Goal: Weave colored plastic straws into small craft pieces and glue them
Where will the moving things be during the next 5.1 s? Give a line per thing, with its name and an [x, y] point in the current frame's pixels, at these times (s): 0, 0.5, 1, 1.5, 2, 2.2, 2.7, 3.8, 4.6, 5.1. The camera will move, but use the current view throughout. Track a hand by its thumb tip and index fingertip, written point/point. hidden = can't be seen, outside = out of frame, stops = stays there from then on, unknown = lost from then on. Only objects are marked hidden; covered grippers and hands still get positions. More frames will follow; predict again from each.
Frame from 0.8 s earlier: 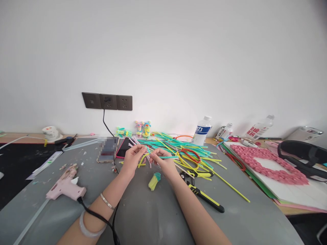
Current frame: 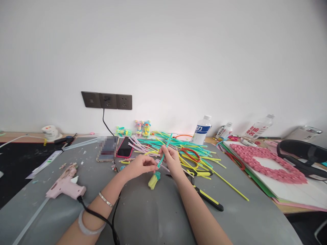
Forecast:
teal pipe cleaner wound on a short yellow stem: [162, 158] [160, 163] [160, 153] [156, 154] [157, 152] [159, 154] [156, 156] [158, 157] [159, 155] [158, 157]
left hand: [159, 168]/[158, 171] [161, 174]/[158, 180] [158, 163]/[152, 169] [150, 148]/[148, 152] [150, 148]/[152, 155] [153, 152]/[154, 158] [158, 166]/[156, 170] [149, 149]/[147, 154] [153, 151]/[155, 156] [158, 161]/[157, 166]
right hand: [163, 145]/[160, 155] [156, 150]/[153, 160] [160, 148]/[158, 154] [155, 150]/[156, 159] [162, 146]/[159, 149] [162, 147]/[158, 153] [152, 153]/[157, 160] [154, 153]/[156, 163] [166, 144]/[163, 151] [157, 148]/[161, 155]

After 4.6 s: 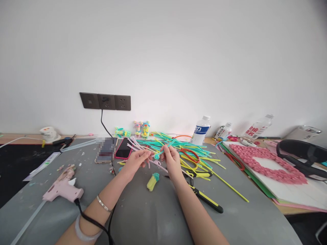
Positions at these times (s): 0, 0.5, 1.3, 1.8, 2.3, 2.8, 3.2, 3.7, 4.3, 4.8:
teal pipe cleaner wound on a short yellow stem: [157, 156] [157, 159] [156, 156] [154, 154] [155, 155] [156, 155] [154, 165] [152, 151] [153, 153] [156, 154]
left hand: [152, 152]/[154, 157] [157, 163]/[155, 167] [155, 158]/[152, 165] [147, 148]/[146, 151] [149, 152]/[148, 156] [152, 157]/[151, 161] [149, 151]/[150, 155] [144, 148]/[144, 148] [149, 153]/[147, 153] [153, 159]/[151, 161]
right hand: [165, 145]/[162, 152] [156, 149]/[159, 156] [159, 148]/[162, 156] [155, 150]/[158, 158] [159, 147]/[160, 152] [163, 146]/[164, 152] [151, 154]/[153, 163] [155, 152]/[152, 152] [156, 150]/[156, 155] [160, 148]/[160, 152]

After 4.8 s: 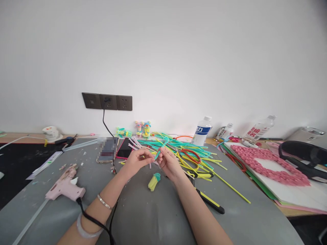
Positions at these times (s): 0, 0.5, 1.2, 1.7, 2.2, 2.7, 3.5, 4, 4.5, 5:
left hand: [155, 159]/[153, 161] [156, 161]/[155, 162] [156, 160]/[154, 161] [159, 167]/[155, 171] [153, 154]/[151, 157] [157, 166]/[153, 170] [154, 156]/[153, 159] [154, 156]/[152, 160] [155, 161]/[153, 166] [150, 152]/[148, 155]
right hand: [161, 148]/[161, 153] [163, 147]/[163, 152] [160, 149]/[160, 154] [156, 152]/[158, 160] [160, 149]/[160, 152] [154, 154]/[154, 158] [159, 149]/[161, 152] [158, 150]/[159, 153] [155, 152]/[156, 156] [155, 152]/[156, 153]

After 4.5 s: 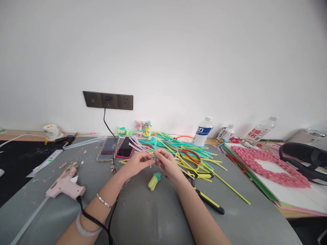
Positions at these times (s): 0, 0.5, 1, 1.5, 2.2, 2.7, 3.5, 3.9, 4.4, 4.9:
left hand: [155, 161]/[153, 165] [151, 151]/[148, 154] [152, 153]/[150, 157] [153, 155]/[152, 158] [155, 163]/[150, 166] [153, 152]/[150, 156] [153, 156]/[152, 159] [153, 154]/[151, 159] [152, 160]/[152, 164] [152, 152]/[152, 157]

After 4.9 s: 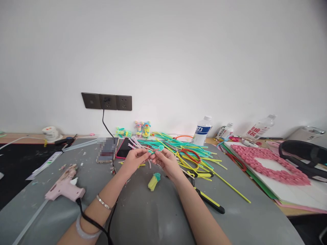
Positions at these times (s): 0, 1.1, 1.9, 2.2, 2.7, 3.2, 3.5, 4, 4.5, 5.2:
left hand: [151, 153]/[151, 157] [152, 154]/[150, 152] [148, 159]/[150, 159] [147, 152]/[148, 147] [149, 151]/[147, 152] [148, 152]/[147, 155] [150, 152]/[148, 155] [148, 151]/[147, 154] [148, 151]/[147, 153] [150, 158]/[147, 162]
right hand: [156, 151]/[154, 153] [155, 151]/[156, 158] [151, 155]/[153, 159] [157, 150]/[158, 155] [155, 153]/[157, 159] [158, 150]/[159, 154] [160, 148]/[160, 152] [160, 148]/[160, 150] [158, 150]/[159, 154] [157, 158]/[158, 162]

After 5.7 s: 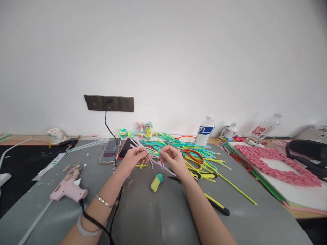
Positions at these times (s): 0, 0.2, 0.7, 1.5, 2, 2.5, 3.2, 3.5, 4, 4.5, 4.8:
teal pipe cleaner wound on a short yellow stem: [154, 154] [154, 155] [154, 156] [154, 151] [155, 152] [166, 149] [167, 148] [167, 147] [161, 149] stops
yellow cone craft piece with teal top: [156, 182] [156, 182] [156, 182] [156, 182] [156, 182] [160, 182] [164, 197] [163, 188] [153, 151] stops
left hand: [150, 152]/[148, 155] [150, 151]/[149, 155] [148, 151]/[150, 156] [149, 151]/[148, 150] [149, 152]/[150, 151] [161, 194]/[157, 180] [159, 197]/[161, 192] [159, 191]/[159, 187] [154, 155]/[149, 156] [155, 156]/[149, 158] [157, 157]/[153, 156]
right hand: [161, 152]/[161, 154] [160, 153]/[162, 153] [161, 154]/[161, 155] [161, 154]/[160, 147] [161, 154]/[160, 150] [171, 145]/[171, 148] [172, 144]/[172, 147] [173, 144]/[173, 146] [165, 148]/[166, 150] stops

